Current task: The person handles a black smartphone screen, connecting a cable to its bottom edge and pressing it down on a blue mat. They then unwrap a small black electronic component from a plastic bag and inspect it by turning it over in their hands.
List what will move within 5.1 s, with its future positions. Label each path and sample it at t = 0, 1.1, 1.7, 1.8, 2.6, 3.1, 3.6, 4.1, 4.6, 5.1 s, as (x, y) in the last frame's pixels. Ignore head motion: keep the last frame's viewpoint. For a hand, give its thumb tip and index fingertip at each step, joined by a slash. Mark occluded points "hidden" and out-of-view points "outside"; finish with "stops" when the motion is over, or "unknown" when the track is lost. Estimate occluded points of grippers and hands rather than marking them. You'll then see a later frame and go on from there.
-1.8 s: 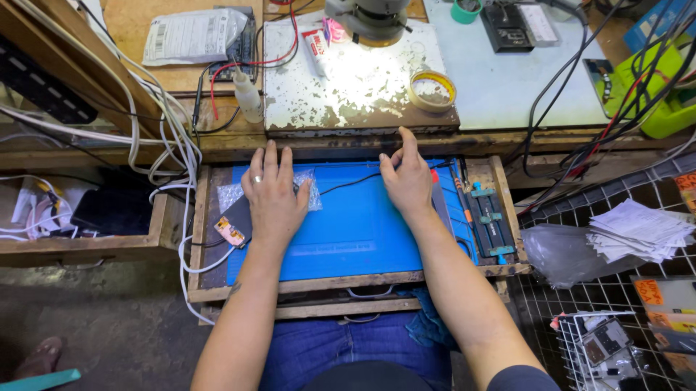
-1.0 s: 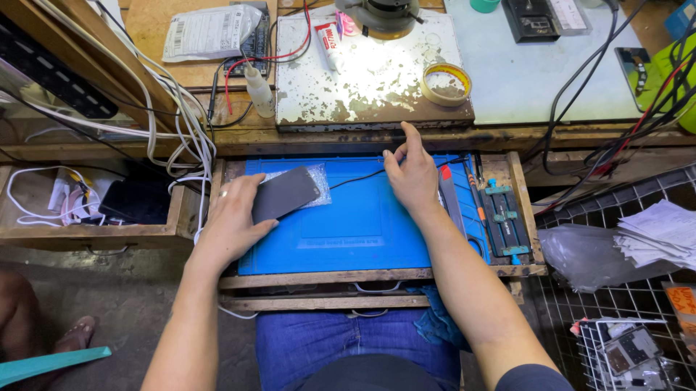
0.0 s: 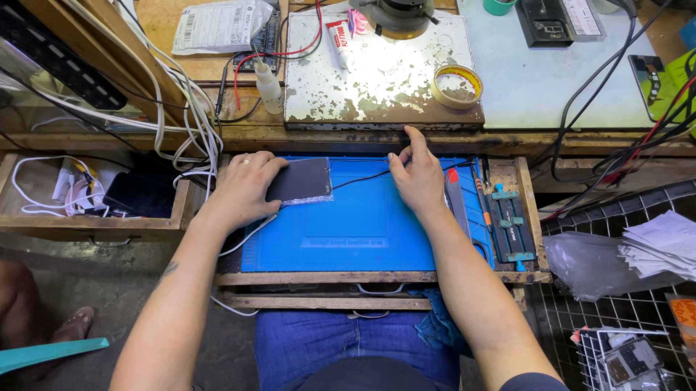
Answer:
white charging cable: (253, 232) (260, 222) (266, 227) (271, 225) (245, 251) (243, 243) stops
thin black cable: (361, 179) (361, 179) (361, 179) (361, 179) (345, 201) (354, 194) stops
clear bubble wrap sleeve: (296, 198) (241, 176) stops
left hand: (274, 205)/(281, 163) (260, 216)/(257, 210) (270, 227)/(265, 221) (274, 225)/(268, 215) (317, 218)/(309, 212) (330, 159)/(323, 142) (319, 158)/(317, 146) (310, 150)/(308, 147) (270, 143)/(300, 150) (293, 146)/(302, 161)
right hand: (390, 155)/(407, 126) (389, 156)/(403, 129) (388, 156)/(402, 129) (390, 155)/(401, 132) (364, 189)/(368, 187) (382, 162)/(387, 141) (398, 153)/(401, 129) (390, 155)/(393, 144) (395, 151)/(397, 142) (400, 146)/(402, 140)

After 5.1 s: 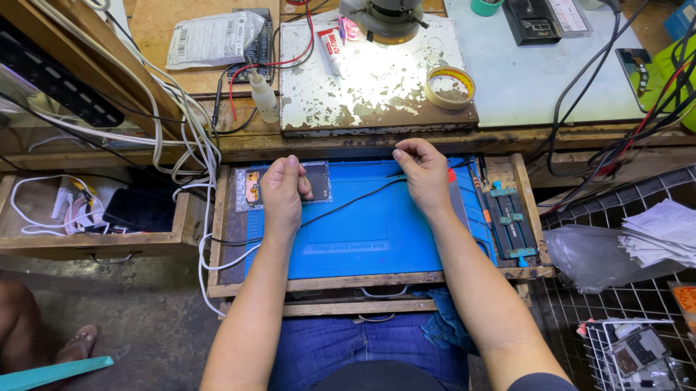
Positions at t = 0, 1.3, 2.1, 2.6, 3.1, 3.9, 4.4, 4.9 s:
left hand: (292, 158)/(301, 173) (306, 161)/(310, 175) (306, 161)/(311, 174) (305, 161)/(309, 173) (223, 173)/(177, 165) (112, 224)/(2, 230) (93, 228)/outside (335, 190)/(306, 151)

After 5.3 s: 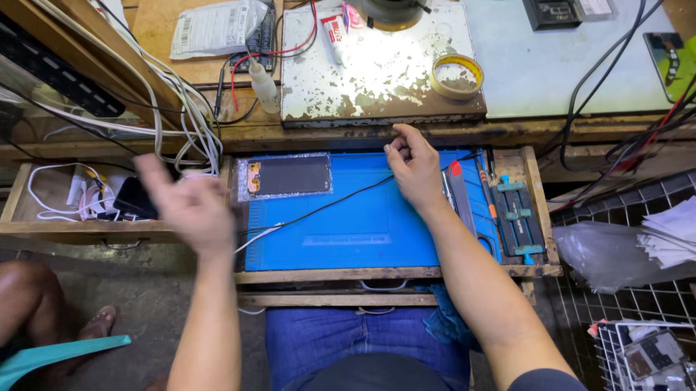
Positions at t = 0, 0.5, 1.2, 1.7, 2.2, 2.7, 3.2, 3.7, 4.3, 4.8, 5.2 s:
white padded mailer envelope: (219, 29) (219, 29) (219, 29) (219, 29) (219, 29) (215, 15) (196, 12) (183, 20) (182, 18) (178, 11) outside
left hand: (205, 172)/(157, 181) (345, 160)/(336, 132) (346, 173)/(324, 132) (345, 173)/(322, 133) (281, 133)/(267, 113) (242, 36)/(230, 14) (225, 29)/(226, 25) (209, 42)/(210, 44) (211, 42)/(214, 34) (197, 24)/(202, 23) (198, 14)/(204, 10)
right hand: (388, 150)/(395, 130) (388, 147)/(395, 127) (393, 147)/(402, 127) (395, 146)/(405, 124) (398, 141)/(408, 120) (401, 138)/(410, 120) stops

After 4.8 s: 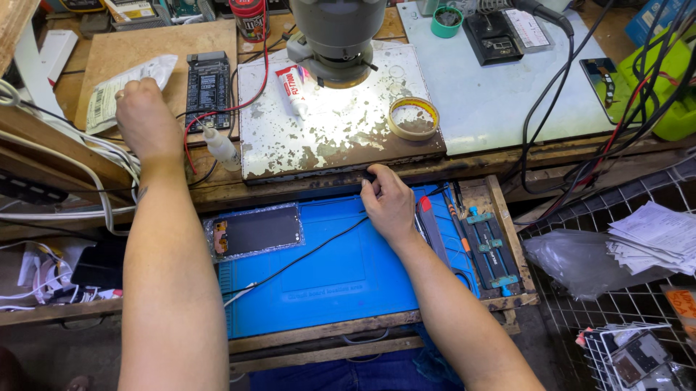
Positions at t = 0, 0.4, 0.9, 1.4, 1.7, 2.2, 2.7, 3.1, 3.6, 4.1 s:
white padded mailer envelope: (128, 89) (157, 76) (157, 76) (165, 72) (156, 68) (133, 31) (155, 8) (342, 233) (324, 248) (336, 220)
left hand: (150, 98)/(155, 95) (148, 91)/(154, 86) (161, 91)/(153, 86) (157, 85)/(148, 82) (141, 86)/(135, 81) (118, 59)/(115, 65) (146, 43)/(136, 58) (297, 250)/(290, 248) (306, 265)/(301, 264) (310, 273)/(286, 231)
right hand: (365, 181)/(371, 169) (365, 182)/(371, 171) (366, 181)/(371, 170) (366, 182)/(371, 170) (365, 182)/(371, 171) (366, 181)/(370, 171) (362, 183)/(367, 168) (342, 255)/(343, 254) (332, 276)/(333, 270) (348, 226)/(343, 230)

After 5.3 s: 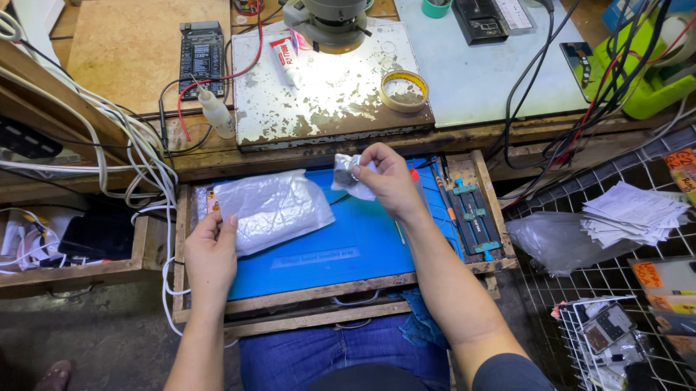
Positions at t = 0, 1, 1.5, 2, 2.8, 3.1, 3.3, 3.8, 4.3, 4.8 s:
white padded mailer envelope: (272, 211) (257, 213) stops
small translucent plastic bag: (352, 176) (330, 183) (327, 183) (328, 183) (323, 174) (311, 178) (309, 183) (308, 193) (311, 186) (326, 178)
small black electronic component: (345, 177) (323, 192) (325, 191) (326, 189) hidden hidden hidden hidden hidden (322, 182)
left hand: (235, 218)/(238, 213) (319, 203)/(310, 184) (322, 206)/(313, 183) (319, 203)/(313, 183) (321, 198)/(321, 185) (305, 192)/(311, 190) (311, 194)/(310, 201) (322, 198)/(313, 209) (321, 199)/(315, 207) (304, 190)/(310, 180)
right hand: (352, 168)/(358, 161) (349, 178)/(346, 167) (349, 176)/(352, 164) (347, 175)/(352, 161) (322, 204)/(321, 190) (318, 206)/(315, 186) (317, 212)/(315, 191) (326, 197)/(326, 194) (330, 189)/(332, 186) (350, 182)/(340, 173)

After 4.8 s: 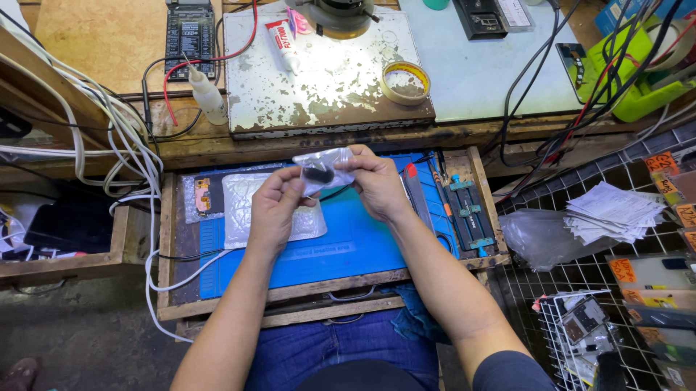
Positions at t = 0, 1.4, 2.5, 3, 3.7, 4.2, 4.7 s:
small translucent plastic bag: (324, 171) (313, 182) (309, 205) stops
left hand: (299, 182)/(305, 171) (309, 191)/(305, 176) (314, 194)/(305, 172) (313, 194)/(305, 180) (311, 194)/(306, 173) (312, 196)/(307, 177) (317, 197)/(311, 178)
right hand: (347, 175)/(336, 165) (332, 188)/(327, 180) (335, 185)/(333, 173) (334, 188)/(329, 174) (332, 189)/(327, 179) (333, 187)/(331, 178) (336, 177)/(333, 169)

